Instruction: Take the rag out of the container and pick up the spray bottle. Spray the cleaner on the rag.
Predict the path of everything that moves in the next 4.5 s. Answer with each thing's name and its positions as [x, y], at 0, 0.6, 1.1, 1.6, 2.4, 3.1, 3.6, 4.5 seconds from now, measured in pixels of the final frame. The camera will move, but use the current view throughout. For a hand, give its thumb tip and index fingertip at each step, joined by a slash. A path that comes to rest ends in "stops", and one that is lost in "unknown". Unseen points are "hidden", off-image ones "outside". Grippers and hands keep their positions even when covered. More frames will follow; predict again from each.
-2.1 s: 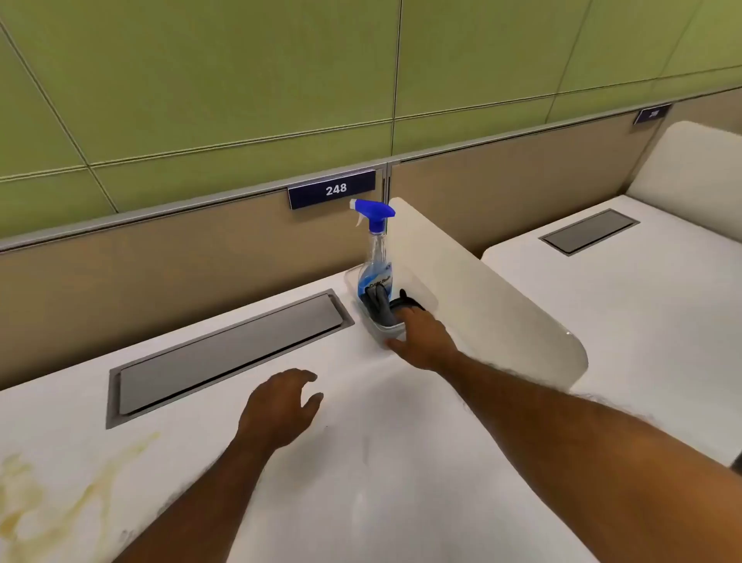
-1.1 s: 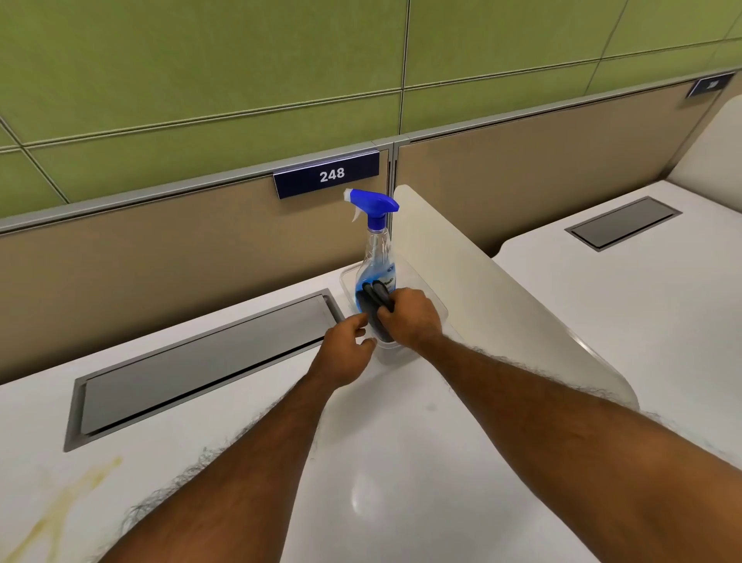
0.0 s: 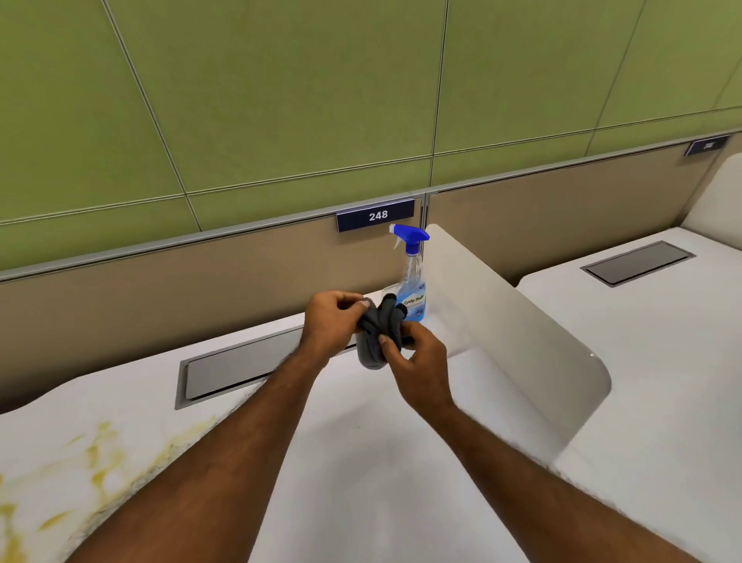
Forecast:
gray and purple rag: [379, 329] [363, 330] [357, 339] [347, 325] [336, 315] [317, 326] [319, 333] [324, 340]
blue spray bottle: [412, 282] [412, 282] [412, 282] [412, 282] [427, 252] [417, 427] [426, 436] [445, 422]
left hand: [365, 304]/[368, 303] [350, 280]/[361, 272] [339, 275]/[343, 259] [330, 280]/[329, 259] [317, 265]/[314, 243] [279, 267]/[282, 249] [288, 273]/[291, 254] [295, 282]/[299, 262]
right hand: [384, 338]/[388, 335] [410, 349]/[414, 368] [396, 293]/[400, 290] [406, 272]/[424, 257] [421, 214]/[427, 204] [384, 375]/[387, 373] [384, 387]/[394, 387] [411, 380]/[410, 358]

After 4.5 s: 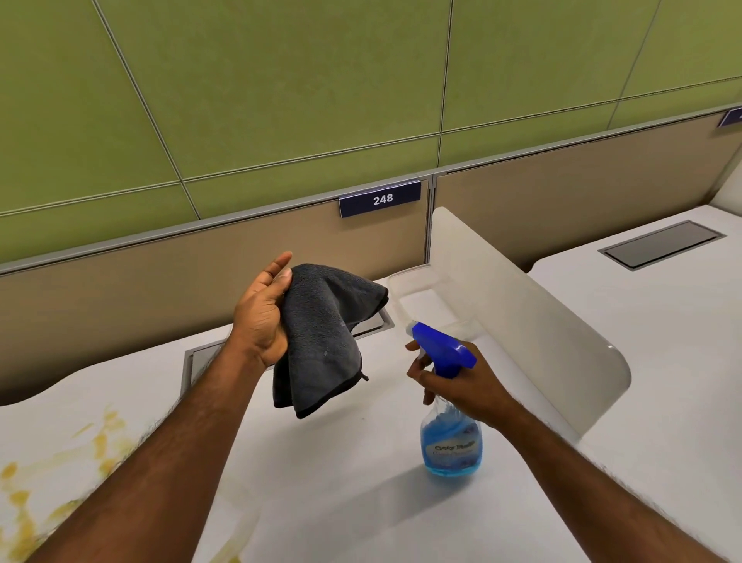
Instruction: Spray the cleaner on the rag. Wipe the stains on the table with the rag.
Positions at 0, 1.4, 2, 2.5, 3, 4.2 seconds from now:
gray and purple rag: [321, 333] [297, 401] [147, 519] [22, 557] outside outside
blue spray bottle: [450, 418] [476, 370] stops
left hand: [290, 273]/[294, 251] [270, 333]/[275, 308] [44, 489]/[36, 446] outside outside outside
right hand: [414, 374]/[413, 352] [328, 390]/[340, 347] [192, 472]/[193, 461] [125, 514]/[120, 508] outside outside

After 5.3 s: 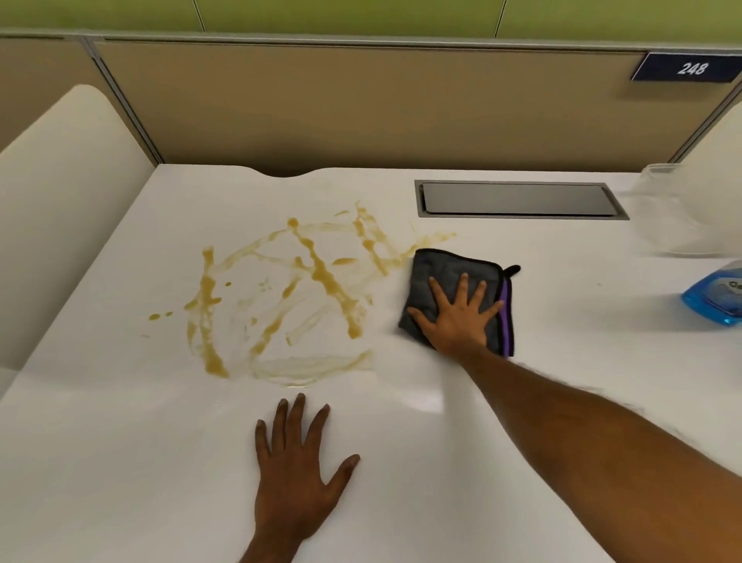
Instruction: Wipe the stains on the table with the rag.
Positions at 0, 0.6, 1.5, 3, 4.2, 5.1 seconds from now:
gray and purple rag: [457, 302] [475, 316] [398, 339] [306, 370] [305, 328] [231, 374]
left hand: [352, 457]/[325, 412] [342, 459]/[319, 416] [274, 450]/[254, 417] [189, 430]/[164, 400] [185, 429]/[165, 400] [108, 391]/[110, 368]
right hand: [413, 310]/[435, 280] [440, 322]/[450, 295] [374, 372]/[370, 332] [255, 418]/[266, 365] [269, 365]/[275, 325] [192, 415]/[214, 375]

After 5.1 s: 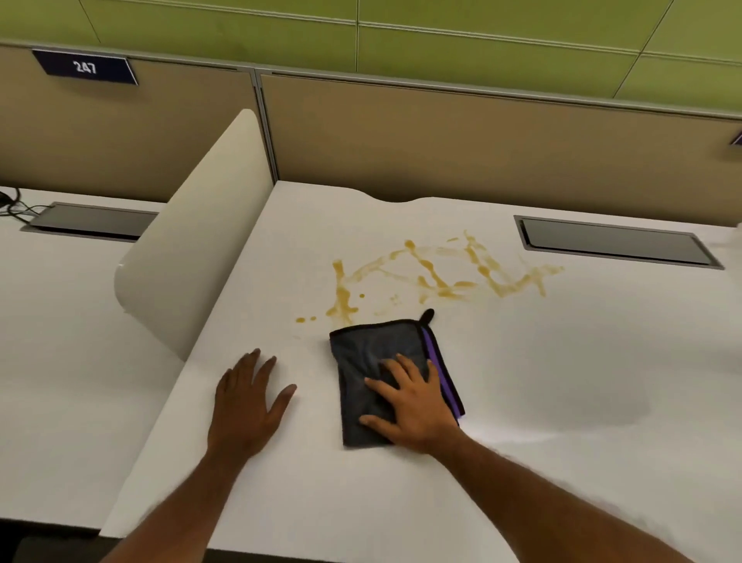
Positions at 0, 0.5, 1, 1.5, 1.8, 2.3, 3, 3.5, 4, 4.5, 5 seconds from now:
gray and purple rag: [392, 380] [359, 372] [337, 343] [316, 317] [368, 309] [402, 323] [353, 333] [366, 294] [372, 271] [362, 247] [376, 227]
left hand: [289, 384]/[271, 364] [278, 393]/[259, 363] [259, 389]/[247, 364] [256, 387]/[242, 361] [259, 386]/[242, 361] [261, 390]/[245, 364] [276, 329]/[259, 316] [277, 320]/[261, 308] stops
right hand: [364, 414]/[369, 379] [316, 408]/[316, 367] [297, 374]/[300, 342] [280, 346]/[282, 319] [315, 316]/[337, 292] [348, 327]/[372, 304] [313, 359]/[313, 327] [331, 306]/[335, 283] [332, 278]/[343, 258] [320, 249]/[335, 233] [338, 226]/[357, 213]

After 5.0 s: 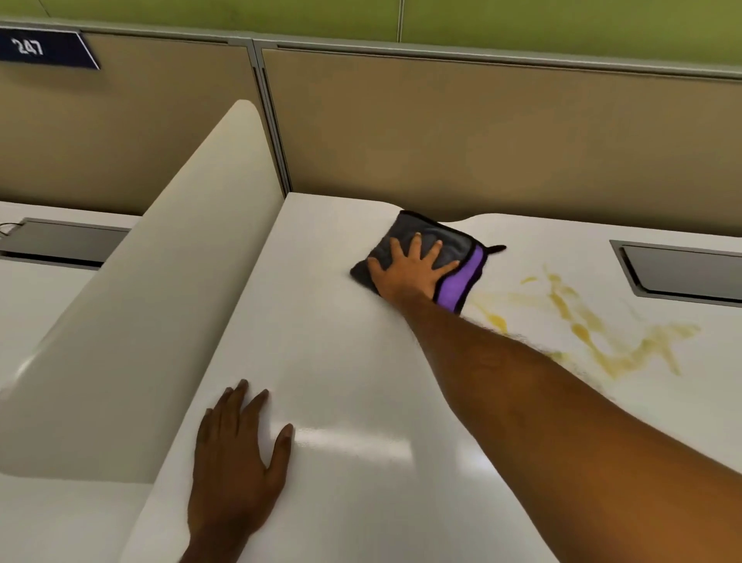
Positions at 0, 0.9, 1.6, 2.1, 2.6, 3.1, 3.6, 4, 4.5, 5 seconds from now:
gray and purple rag: [421, 262] [424, 301] [504, 290] [513, 325] [516, 360] [531, 390] [559, 416] [533, 407] [562, 445] [680, 453]
left hand: [288, 430]/[266, 394] [286, 431]/[264, 395] [285, 432]/[265, 393] [289, 433]/[265, 395] [371, 388]/[353, 352] [374, 389]/[352, 352] [374, 390]/[352, 352] [372, 390]/[352, 351] [373, 393]/[352, 356] [371, 389]/[348, 358]
right hand: [370, 262]/[394, 241] [390, 313]/[392, 289] [457, 292]/[477, 270] [469, 332]/[480, 302] [471, 368]/[485, 345] [485, 406]/[488, 363] [510, 433]/[507, 392] [486, 429]/[488, 388] [506, 467]/[507, 403] [602, 443]/[622, 398]

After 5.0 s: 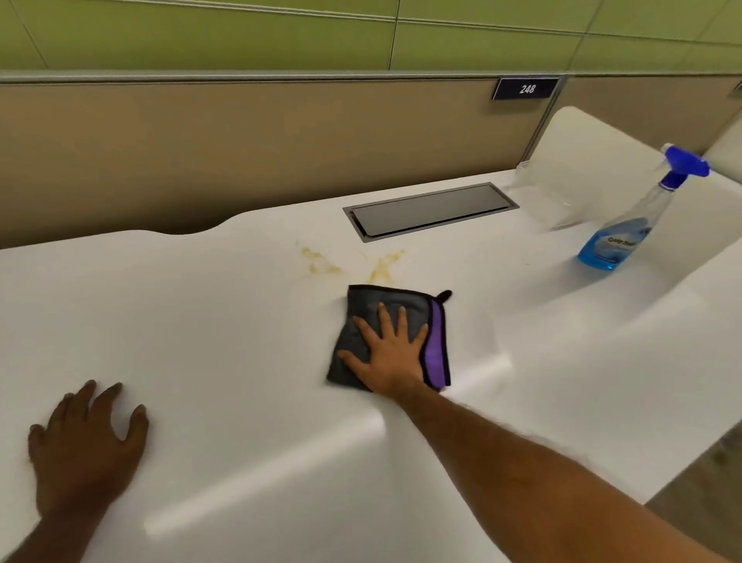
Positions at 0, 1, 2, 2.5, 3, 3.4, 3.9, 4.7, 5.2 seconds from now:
gray and purple rag: [391, 337] [424, 303] [425, 294] [382, 284] [343, 300] [346, 268] [333, 248] [255, 279] [264, 286]
left hand: [142, 411]/[116, 396] [264, 353]/[242, 335] [273, 317]/[249, 298] [271, 317]/[249, 297] [269, 321]/[251, 295] [227, 323]/[204, 297] [226, 321]/[203, 296] [211, 313]/[186, 285] [83, 411]/[63, 387]
right hand: [342, 355]/[356, 318] [375, 298]/[397, 278] [397, 294]/[409, 289] [355, 291]/[356, 278] [310, 315]/[309, 296] [306, 271]/[320, 249] [294, 246]/[317, 226] [222, 298]/[221, 280] [225, 303]/[230, 278]

